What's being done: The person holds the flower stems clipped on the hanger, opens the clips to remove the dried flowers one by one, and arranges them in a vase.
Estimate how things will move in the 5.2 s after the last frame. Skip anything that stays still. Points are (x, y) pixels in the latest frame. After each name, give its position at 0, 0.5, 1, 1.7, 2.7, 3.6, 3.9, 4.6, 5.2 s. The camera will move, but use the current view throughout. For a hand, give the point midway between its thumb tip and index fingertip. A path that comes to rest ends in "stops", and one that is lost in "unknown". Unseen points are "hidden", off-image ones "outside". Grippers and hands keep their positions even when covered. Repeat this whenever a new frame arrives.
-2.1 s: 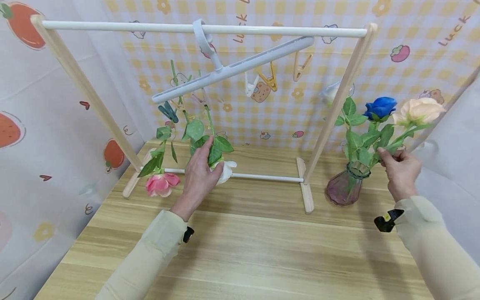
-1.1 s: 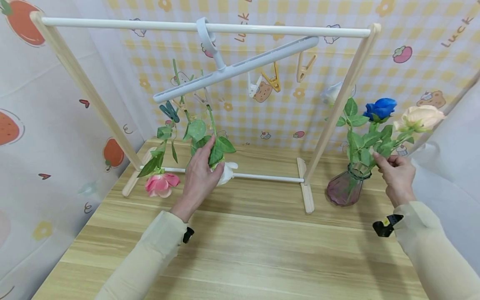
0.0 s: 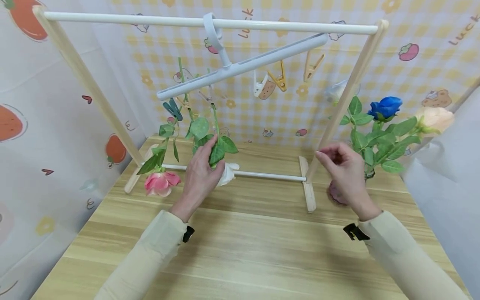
white rose: (221, 154) (214, 154) (206, 154) (199, 156) (202, 163) (219, 174) (231, 178) (280, 159) (333, 135)
red rose: hidden hidden (196, 188) (196, 188) (196, 188) (196, 188) (204, 151) (215, 150) (212, 152)
pale blue clip hanger: (239, 67) (239, 67) (239, 67) (227, 72) (239, 72) stops
left hand: (217, 147) (207, 147) (198, 148) (190, 150) (197, 160) (207, 151) (197, 146) (207, 146) (206, 148)
right hand: (318, 152) (247, 133) (206, 101) (192, 95) (199, 97) (238, 158) (252, 166) (292, 174) (332, 169)

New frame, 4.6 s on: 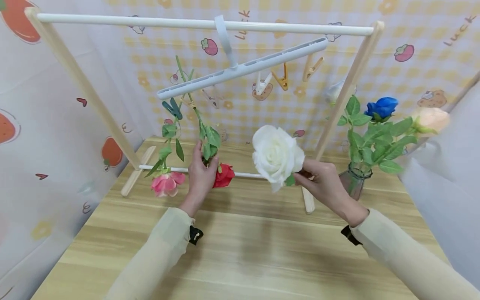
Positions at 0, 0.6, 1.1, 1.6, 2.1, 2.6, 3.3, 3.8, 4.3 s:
white rose: (279, 160) (331, 135) (408, 90) (390, 87) (362, 107) (356, 118) (352, 119) stops
right hand: (292, 175) (331, 170) (389, 126) (379, 119) (359, 137) (353, 150) (348, 156) (353, 155) (335, 149)

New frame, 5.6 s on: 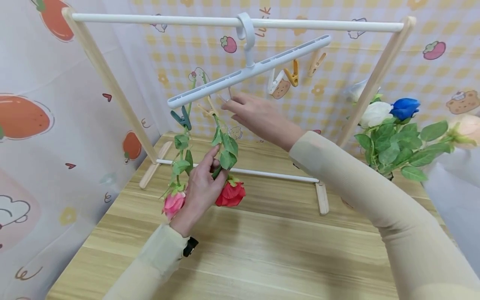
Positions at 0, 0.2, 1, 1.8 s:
right hand: (224, 113) (214, 106) (201, 104) (204, 102)

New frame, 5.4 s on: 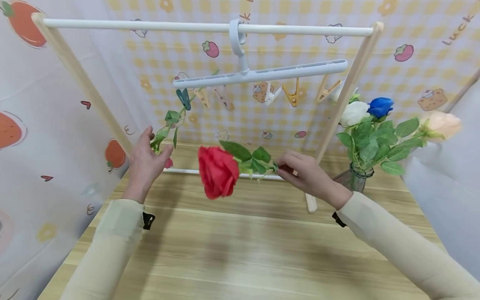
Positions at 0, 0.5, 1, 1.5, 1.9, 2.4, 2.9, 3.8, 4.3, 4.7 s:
red rose: (239, 168) (330, 127) (433, 105) (444, 77) (431, 77) (397, 90) (385, 97) (380, 105) stops
pink rose: (163, 137) (172, 141) (177, 147) (176, 152) (177, 155) (181, 159) (183, 161) (184, 163) stops
left hand: (156, 135) (164, 138) (169, 143) (171, 147) (171, 151) (172, 155) (173, 156) (175, 157) stops
right hand: (276, 172) (341, 170) (410, 146) (423, 110) (412, 107) (386, 127) (376, 139) (366, 149) (369, 154) (381, 149)

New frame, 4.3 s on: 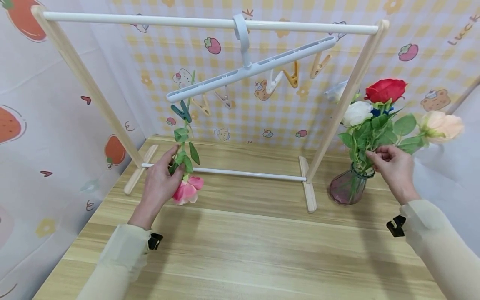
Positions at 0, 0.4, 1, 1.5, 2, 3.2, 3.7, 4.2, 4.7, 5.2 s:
pink rose: (185, 162) (186, 163) (186, 164) (182, 166) (181, 172) (178, 180) (176, 184) (178, 186) (183, 190) (194, 197)
pale blue clip hanger: (251, 69) (251, 69) (251, 69) (251, 69) (251, 69) (237, 75) (241, 75) (237, 74) stops
left hand: (177, 155) (177, 156) (177, 158) (173, 160) (172, 167) (169, 173) (169, 175) (172, 178) (180, 179) (189, 187)
right hand: (371, 154) (382, 150) (310, 133) (238, 123) (189, 119) (158, 114) (169, 119) (163, 118) (194, 139) (208, 161)

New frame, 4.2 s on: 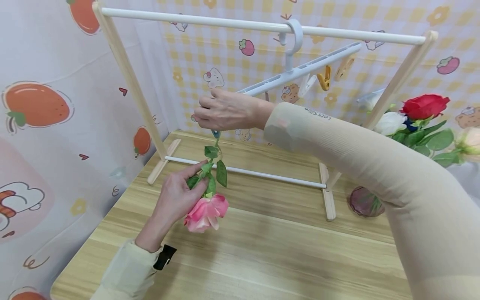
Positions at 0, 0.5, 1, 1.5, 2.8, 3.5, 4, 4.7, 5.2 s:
pink rose: (209, 180) (213, 184) (223, 192) (228, 204) (384, 123) outside outside outside (456, 113)
left hand: (204, 172) (211, 174) (220, 182) (226, 184) (149, 133) (138, 119) (148, 112) (148, 119) (148, 121)
right hand: (201, 114) (226, 136) (238, 159) (256, 177) (388, 166) (453, 137) (458, 130) (433, 148) (418, 159)

